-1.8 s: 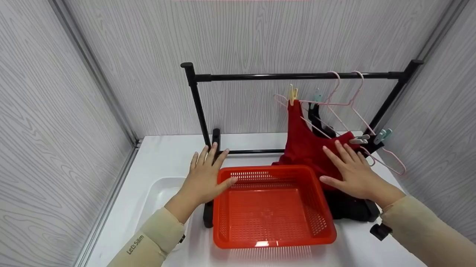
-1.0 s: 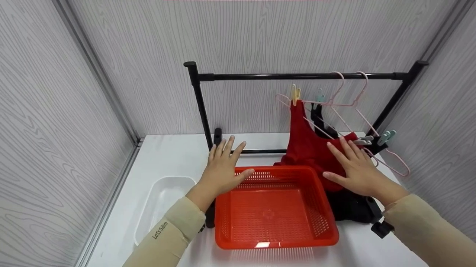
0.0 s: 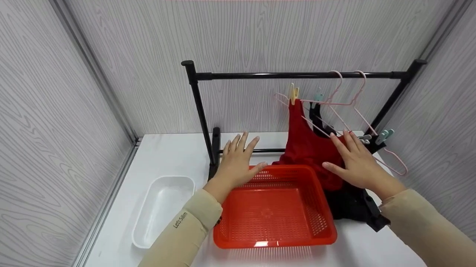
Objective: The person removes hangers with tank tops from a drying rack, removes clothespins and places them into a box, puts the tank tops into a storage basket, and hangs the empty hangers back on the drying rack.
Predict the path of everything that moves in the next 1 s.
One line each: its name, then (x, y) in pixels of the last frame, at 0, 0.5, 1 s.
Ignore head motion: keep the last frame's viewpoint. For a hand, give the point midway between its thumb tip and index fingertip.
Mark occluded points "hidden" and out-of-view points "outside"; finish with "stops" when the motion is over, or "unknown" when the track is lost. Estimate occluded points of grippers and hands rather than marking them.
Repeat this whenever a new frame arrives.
right hand: (325, 146) (334, 139) (349, 136)

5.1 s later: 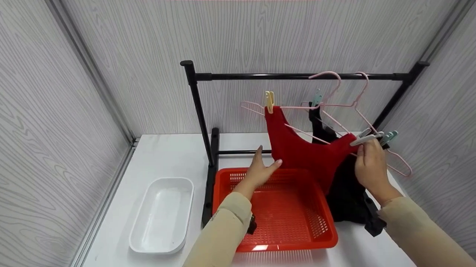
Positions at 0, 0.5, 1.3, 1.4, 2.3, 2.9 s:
pink wire hanger: (322, 108) (320, 110) (319, 112) (317, 113) (313, 121) (315, 112)
red tank top: (306, 156) (301, 156) (299, 158) (299, 158) (296, 164) (294, 158)
yellow clothespin: (269, 102) (264, 104) (262, 108) (261, 110) (255, 120) (260, 107)
left hand: (268, 149) (271, 146) (274, 161) (274, 161) (267, 148) (261, 136)

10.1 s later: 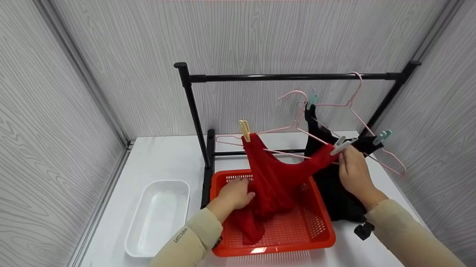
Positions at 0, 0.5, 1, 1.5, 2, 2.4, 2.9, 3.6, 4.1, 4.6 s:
pink wire hanger: (296, 128) (295, 128) (295, 128) (294, 130) (291, 132) (291, 131) (290, 133) stops
yellow clothespin: (245, 131) (245, 131) (244, 131) (243, 133) (241, 135) (241, 137) (242, 139) (235, 138) (221, 143) (204, 158)
left hand: (248, 184) (249, 173) (244, 138) (238, 127) (243, 131) (242, 131) (242, 135) (234, 132) (222, 139) (205, 154)

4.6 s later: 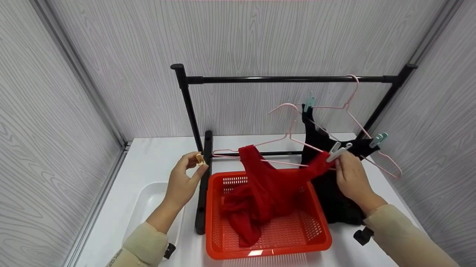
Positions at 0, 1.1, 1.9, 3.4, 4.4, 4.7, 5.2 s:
pink wire hanger: (289, 138) (286, 140) (285, 142) (283, 144) (280, 143) stops
yellow clothespin: (201, 160) (176, 202) (173, 219) (169, 226) stops
light gray clothespin: (338, 152) (335, 153) (334, 154) (332, 156) (330, 155) stops
left hand: (202, 156) (176, 198) (170, 217) (165, 202) (196, 163) (216, 156) (248, 144)
right hand: (329, 155) (326, 157) (326, 159) (324, 160) (322, 159) stops

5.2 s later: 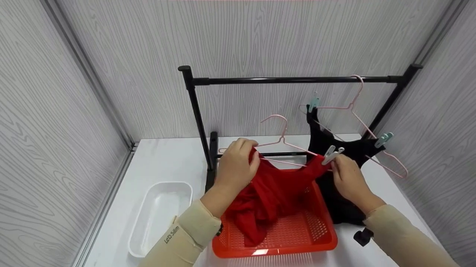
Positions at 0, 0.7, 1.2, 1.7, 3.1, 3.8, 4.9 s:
pink wire hanger: (282, 142) (278, 143) (276, 145) (273, 146) (271, 150) (275, 149) (279, 146)
red tank top: (271, 194) (275, 201) (279, 203) (285, 202) (286, 203) (284, 203) (273, 197)
light gray clothespin: (332, 155) (328, 155) (327, 156) (326, 155) (326, 160) (325, 162) (272, 167)
left hand: (253, 144) (294, 150) (308, 147) (317, 150) (325, 157) (324, 156) (273, 162)

